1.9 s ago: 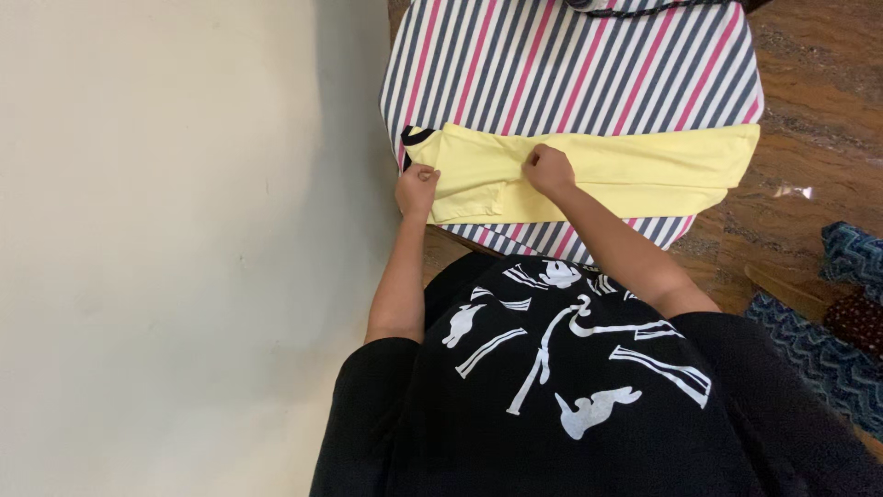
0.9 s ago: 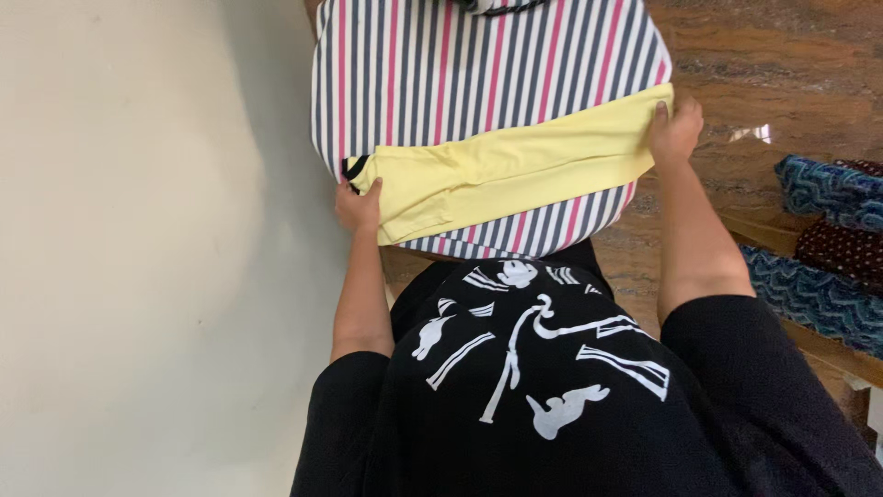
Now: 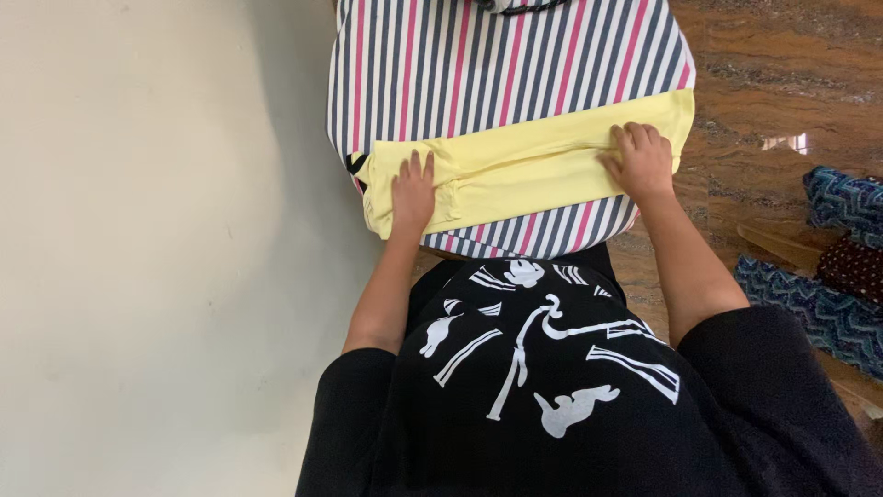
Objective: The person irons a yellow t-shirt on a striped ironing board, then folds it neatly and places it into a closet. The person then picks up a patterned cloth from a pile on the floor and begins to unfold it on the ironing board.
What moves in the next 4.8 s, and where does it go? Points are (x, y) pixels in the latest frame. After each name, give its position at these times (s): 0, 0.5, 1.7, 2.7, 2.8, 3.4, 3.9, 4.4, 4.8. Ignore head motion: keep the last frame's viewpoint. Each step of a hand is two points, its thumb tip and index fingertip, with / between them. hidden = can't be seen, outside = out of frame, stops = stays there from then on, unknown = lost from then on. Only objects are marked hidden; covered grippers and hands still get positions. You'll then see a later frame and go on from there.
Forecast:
yellow t-shirt with black collar: (524, 166) (530, 163) (511, 166) (466, 164) stops
left hand: (424, 182)/(428, 148) (417, 196)/(426, 168) (429, 203)/(435, 171) (544, 139)/(520, 129) (547, 139)/(534, 140) (537, 147)/(537, 156) (524, 149)/(531, 160) (530, 159)/(530, 170) (547, 170)/(543, 180)
right hand: (601, 158)/(619, 130) (667, 144)/(657, 138) (615, 152)/(634, 132) (558, 188)/(562, 151) (561, 189)/(562, 155) (562, 199)/(555, 167) (528, 191)/(538, 168) (527, 124)/(533, 124) (555, 120)/(557, 105)

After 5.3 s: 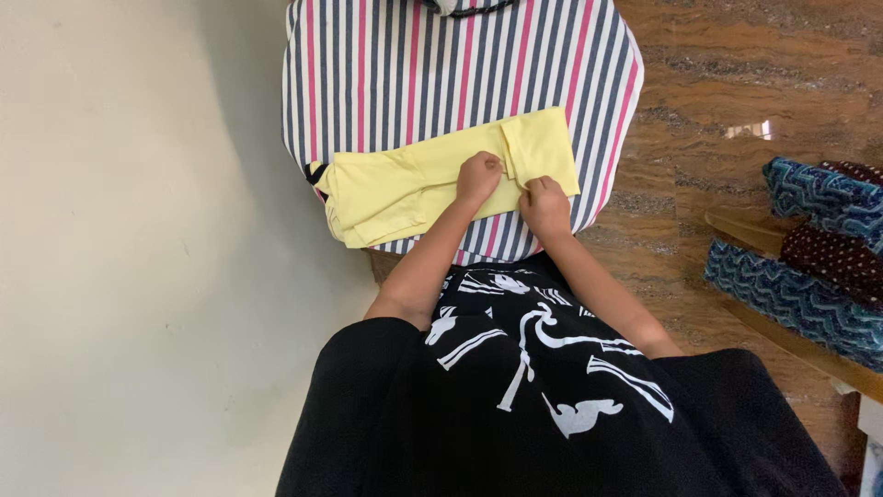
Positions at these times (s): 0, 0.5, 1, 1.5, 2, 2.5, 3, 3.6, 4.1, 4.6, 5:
yellow t-shirt with black collar: (444, 177) (443, 177) (439, 172) (482, 174) (449, 172) (458, 168) (427, 174) (484, 166) (463, 160) (453, 165) (460, 159)
left hand: (501, 161)/(497, 161) (514, 162)/(504, 157) (525, 127)/(534, 100) (551, 108)/(554, 97) (468, 133)/(459, 124) (458, 131)/(451, 105) (488, 137)/(490, 118) (495, 115)/(496, 102) (413, 144)/(401, 142) (406, 143)/(394, 144) (445, 192)/(433, 206)
right hand: (525, 190)/(528, 185) (516, 192)/(516, 184) (542, 187)/(562, 176) (566, 179)/(577, 171) (491, 202)/(483, 185) (479, 200)/(474, 184) (506, 199)/(515, 192) (529, 191)/(535, 180) (458, 209)/(455, 200) (472, 212)/(475, 175) (495, 178)/(509, 168)

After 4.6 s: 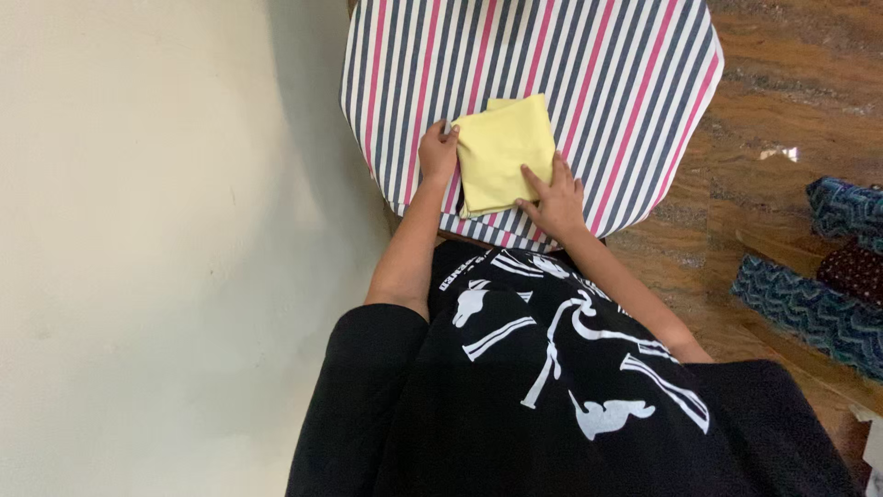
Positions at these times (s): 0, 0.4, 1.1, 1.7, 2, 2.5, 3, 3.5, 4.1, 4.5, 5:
yellow t-shirt with black collar: (504, 155) (509, 149) (512, 157) (524, 184) (548, 174) (548, 170) stops
left hand: (457, 124)/(443, 123) (487, 182)/(470, 193) (492, 206)/(478, 204) (459, 159)/(461, 156) (486, 166)/(477, 155) (505, 139)/(500, 139) (501, 119)/(503, 125) (498, 171)/(492, 178) (518, 162)/(513, 157) (514, 158)/(504, 173) (515, 152)/(521, 152)
right hand: (516, 205)/(526, 168) (545, 174)/(560, 166) (499, 236)/(507, 178) (553, 175)/(552, 167) (585, 152)/(610, 133) (570, 147)/(574, 139) (519, 166)/(525, 165) (512, 153)/(521, 146) (539, 142)/(536, 148) (526, 156)/(534, 152) (529, 153)/(525, 156)

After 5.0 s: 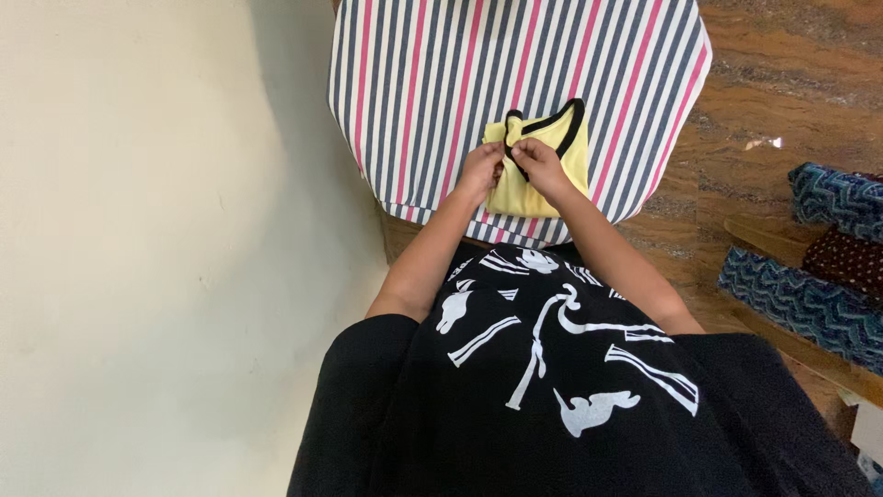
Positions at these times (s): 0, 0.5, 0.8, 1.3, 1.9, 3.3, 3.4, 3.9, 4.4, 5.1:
yellow t-shirt with black collar: (538, 163) (539, 162) (535, 166) (529, 162) (528, 164) (539, 170) (539, 171) (535, 170) (530, 177) (686, 299)
left hand: (502, 149)/(508, 148) (491, 147)/(485, 149) (495, 150)/(493, 148) (491, 179)/(484, 190) (489, 166)/(470, 153) (504, 123)/(484, 134) (504, 123)/(486, 130) (468, 137)/(466, 157) (510, 170)/(513, 160) (658, 300)/(672, 259)
right hand: (516, 150)/(512, 153) (513, 138)/(516, 136) (488, 129)/(499, 132) (516, 99)/(515, 111) (589, 139)/(602, 130) (567, 177)/(583, 167) (577, 166)/(601, 146) (585, 143)/(616, 131) (554, 181)/(556, 171) (702, 329)/(713, 296)

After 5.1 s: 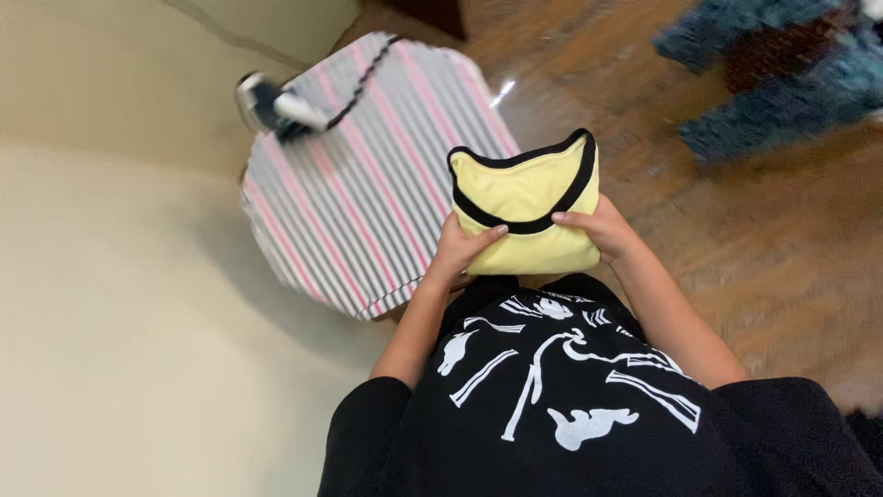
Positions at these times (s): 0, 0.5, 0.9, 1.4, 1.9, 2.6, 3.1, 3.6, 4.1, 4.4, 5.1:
yellow t-shirt with black collar: (527, 211) (830, 219) outside outside outside outside outside outside hidden hidden hidden
left hand: (504, 230)/(493, 199) (793, 208)/(794, 165) outside outside outside outside outside outside outside outside outside
right hand: (557, 218)/(550, 192) (858, 247)/(874, 216) outside outside outside outside outside outside outside outside outside

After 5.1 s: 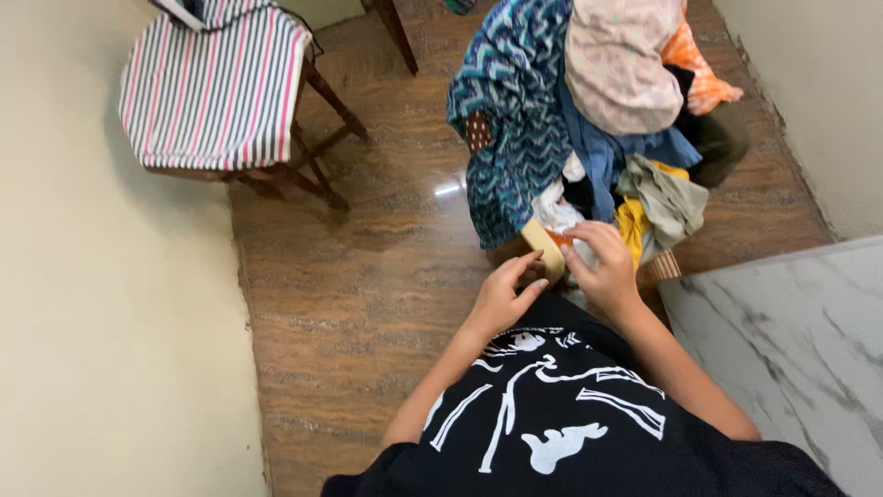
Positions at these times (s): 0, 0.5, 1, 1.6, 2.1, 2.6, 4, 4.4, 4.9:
pale pink patterned cloth: (621, 62) (621, 62) (596, 98) (575, 109) (553, 120) (546, 133) (305, 234) (254, 183) (214, 117)
left hand: (544, 283)/(539, 252) (491, 178)/(497, 152) (486, 126)/(497, 107) (489, 99)/(501, 51) (498, 116)/(508, 100) (459, 85)/(458, 35) (174, 184)/(197, 162) (56, 199)/(81, 179) outside
right hand: (567, 250)/(570, 237) (518, 165)/(525, 153) (543, 82)/(564, 61) (537, 104)/(534, 102) (503, 142)/(560, 105) (480, 101)/(493, 75) (264, 181)/(252, 163) (159, 145)/(161, 115) (89, 21)/(92, 18)

